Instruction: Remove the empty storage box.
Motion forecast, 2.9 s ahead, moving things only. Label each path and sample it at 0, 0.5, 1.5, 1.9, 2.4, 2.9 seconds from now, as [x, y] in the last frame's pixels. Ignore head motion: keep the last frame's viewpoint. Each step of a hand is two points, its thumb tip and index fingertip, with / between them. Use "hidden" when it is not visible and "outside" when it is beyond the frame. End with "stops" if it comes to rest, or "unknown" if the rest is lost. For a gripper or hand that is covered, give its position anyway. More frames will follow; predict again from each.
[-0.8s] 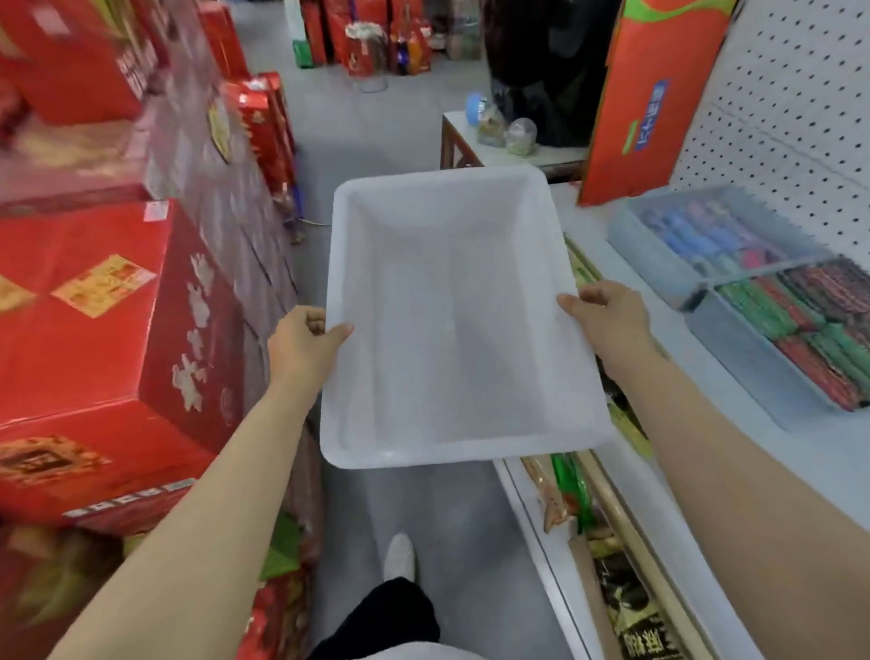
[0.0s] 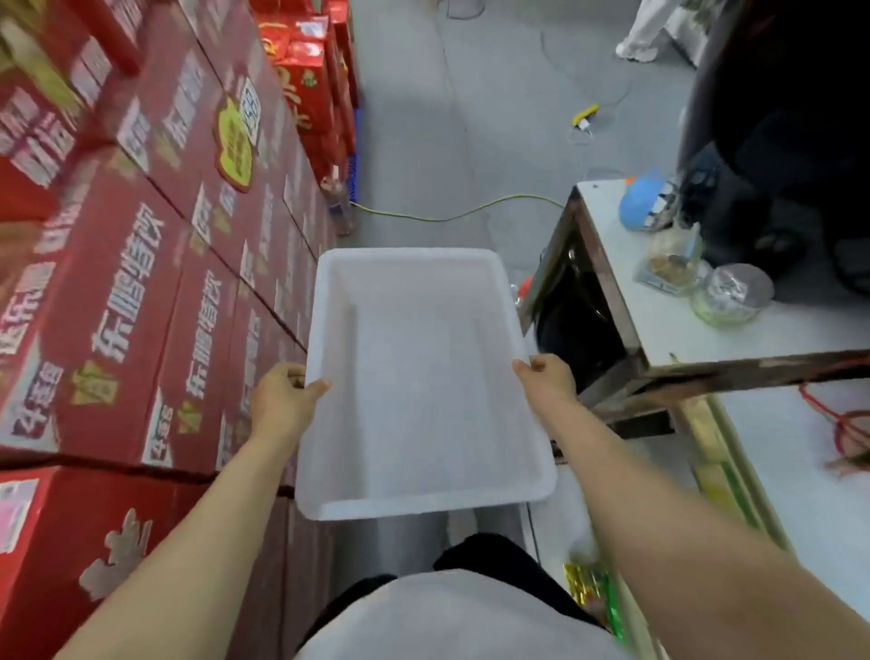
empty white plastic storage box: [419, 381] [388, 196] outside outside outside [247, 4]
left hand: [328, 376]/[310, 373] [313, 195]/[299, 197] outside outside [249, 6]/[242, 10] [245, 26]/[239, 29]
right hand: [516, 362]/[521, 371] [456, 180]/[454, 181] outside outside outside outside

